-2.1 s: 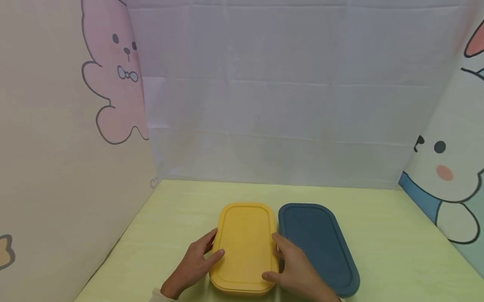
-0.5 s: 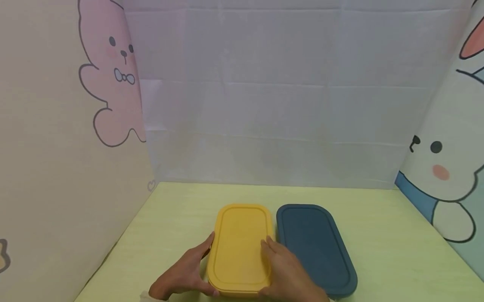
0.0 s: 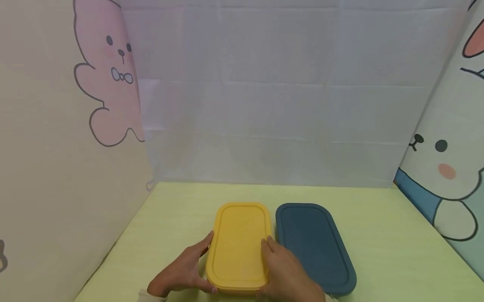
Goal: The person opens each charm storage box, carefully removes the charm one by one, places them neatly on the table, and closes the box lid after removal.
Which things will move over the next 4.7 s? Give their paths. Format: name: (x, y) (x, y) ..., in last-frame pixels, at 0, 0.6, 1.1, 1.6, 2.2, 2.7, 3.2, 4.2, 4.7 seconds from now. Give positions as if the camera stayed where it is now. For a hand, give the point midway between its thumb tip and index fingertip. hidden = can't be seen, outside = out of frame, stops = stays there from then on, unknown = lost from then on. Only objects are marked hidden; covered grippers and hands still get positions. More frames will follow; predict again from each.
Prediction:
yellow box lid: (240, 244) (239, 242) (238, 240) (230, 231) (221, 224) (205, 224) (194, 228) (180, 236) (175, 240)
left hand: (215, 256) (213, 254) (211, 251) (203, 244) (192, 238) (175, 238) (165, 241) (149, 246) (145, 246)
right hand: (256, 267) (258, 264) (257, 260) (253, 247) (244, 237) (229, 236) (217, 238) (198, 244) (194, 246)

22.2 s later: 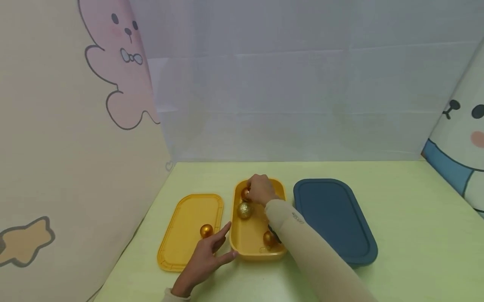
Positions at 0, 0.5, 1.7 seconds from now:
shiny copper ball ornament: (247, 195) (245, 195) (225, 189)
right hand: (246, 191) (243, 192) (220, 188)

